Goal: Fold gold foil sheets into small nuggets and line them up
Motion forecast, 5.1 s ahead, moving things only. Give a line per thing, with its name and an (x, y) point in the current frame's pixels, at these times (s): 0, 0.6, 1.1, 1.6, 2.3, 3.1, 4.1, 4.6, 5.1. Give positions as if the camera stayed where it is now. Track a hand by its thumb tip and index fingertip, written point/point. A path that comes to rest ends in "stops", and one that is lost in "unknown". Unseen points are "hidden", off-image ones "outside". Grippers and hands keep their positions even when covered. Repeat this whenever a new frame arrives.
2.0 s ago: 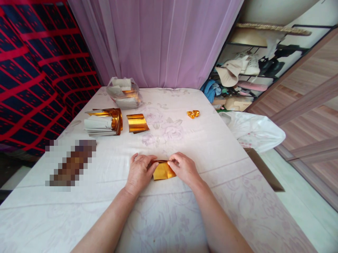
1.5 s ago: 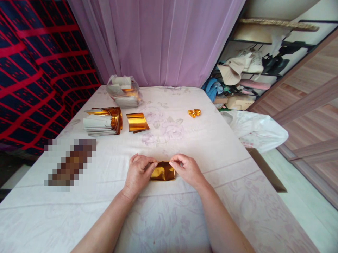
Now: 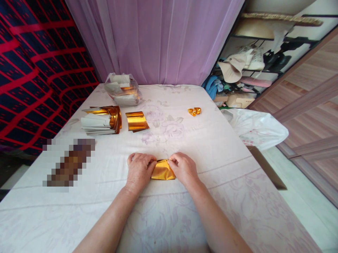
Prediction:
right hand: (170, 160)/(170, 163) (171, 160)/(170, 163) (171, 160)/(170, 161) (173, 160)/(169, 161) (165, 178)/(159, 181) (167, 187)/(162, 185) (177, 185)/(167, 181) (181, 185)/(171, 181) (173, 170)/(165, 164)

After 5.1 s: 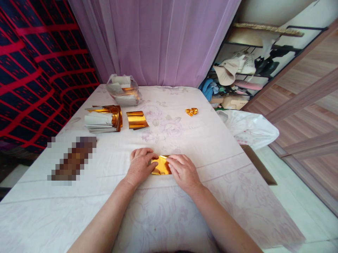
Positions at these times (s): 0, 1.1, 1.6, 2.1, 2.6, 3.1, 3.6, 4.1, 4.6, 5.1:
left hand: (155, 162)/(158, 158) (156, 173)/(158, 159) (152, 176)/(158, 159) (155, 172)/(158, 159) (154, 173)/(158, 159) (155, 172)/(158, 158) (155, 171)/(157, 158) (156, 170)/(157, 160) (157, 173)/(158, 162) (159, 176)/(157, 161)
right hand: (172, 165)/(164, 160) (167, 168)/(163, 161) (168, 167)/(163, 161) (161, 169)/(162, 162) (167, 171)/(164, 162) (174, 169)/(167, 161) (166, 162)/(161, 158) (168, 162)/(164, 157) stops

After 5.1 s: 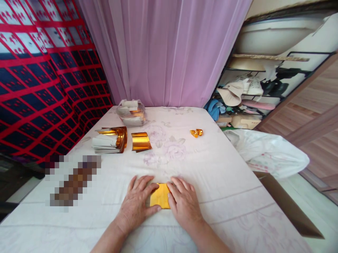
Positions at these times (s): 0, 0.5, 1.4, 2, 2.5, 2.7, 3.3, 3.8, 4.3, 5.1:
left hand: (159, 207)/(158, 188) (157, 203)/(160, 186) (159, 201)/(162, 184) (157, 201)/(162, 183) (158, 199)/(161, 183) (158, 199)/(160, 183) (157, 201)/(159, 182) (155, 201)/(159, 182) stops
right hand: (172, 192)/(166, 184) (173, 190)/(168, 182) (168, 203)/(165, 185) (173, 223)/(164, 205) (166, 213)/(162, 206) (167, 212)/(161, 205) (168, 210)/(163, 206) (177, 207)/(171, 208) (179, 205)/(172, 205) (185, 194)/(179, 194)

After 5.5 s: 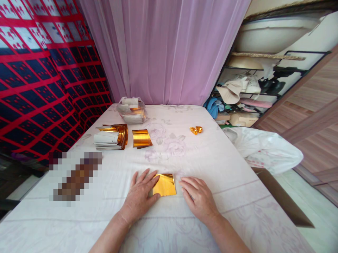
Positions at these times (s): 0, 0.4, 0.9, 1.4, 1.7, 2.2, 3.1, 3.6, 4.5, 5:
left hand: (156, 194)/(160, 177) (156, 194)/(160, 177) (156, 194)/(160, 177) (155, 194)/(160, 176) (154, 193)/(160, 177) (152, 193)/(160, 176) (152, 194)/(159, 177) (153, 194)/(159, 178) (159, 198)/(162, 191) (161, 196)/(163, 194)
right hand: (184, 187)/(178, 184) (168, 190)/(166, 192) (167, 192)/(167, 194) (175, 193)/(174, 196) (179, 192)/(177, 195) (181, 192)/(176, 195) (171, 178)/(167, 176) (162, 192)/(167, 177) (172, 192)/(169, 176) (183, 191)/(171, 177)

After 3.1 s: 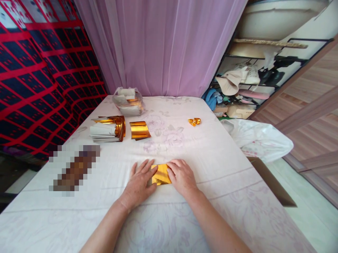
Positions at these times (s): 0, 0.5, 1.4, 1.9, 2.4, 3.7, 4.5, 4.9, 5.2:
left hand: (152, 183)/(158, 167) (152, 183)/(158, 168) (158, 186)/(161, 180) (160, 185)/(162, 182) (160, 181)/(162, 181) (150, 170)/(146, 157) (151, 169)/(152, 163) (161, 189)/(160, 178) (158, 187)/(160, 178)
right hand: (169, 168)/(166, 166) (161, 181)/(166, 167) (171, 181)/(168, 166) (181, 179)/(170, 167) (179, 182)/(171, 169) (173, 173)/(170, 169) (167, 179)/(161, 177) (166, 181)/(161, 180) (166, 181)/(161, 180)

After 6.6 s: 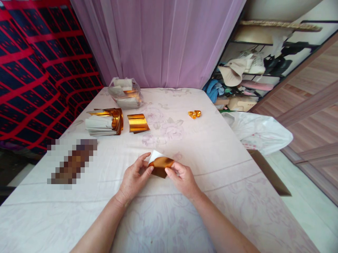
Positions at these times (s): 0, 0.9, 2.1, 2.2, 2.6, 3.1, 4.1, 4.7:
left hand: (151, 167)/(150, 154) (152, 164)/(154, 155) (155, 171)/(155, 172) stops
right hand: (167, 169)/(166, 172) (169, 167)/(164, 167) (168, 168)/(167, 169) (171, 165)/(170, 166) (179, 160)/(177, 160) (180, 160)/(177, 161) (182, 159)/(180, 160) (182, 159)/(182, 161)

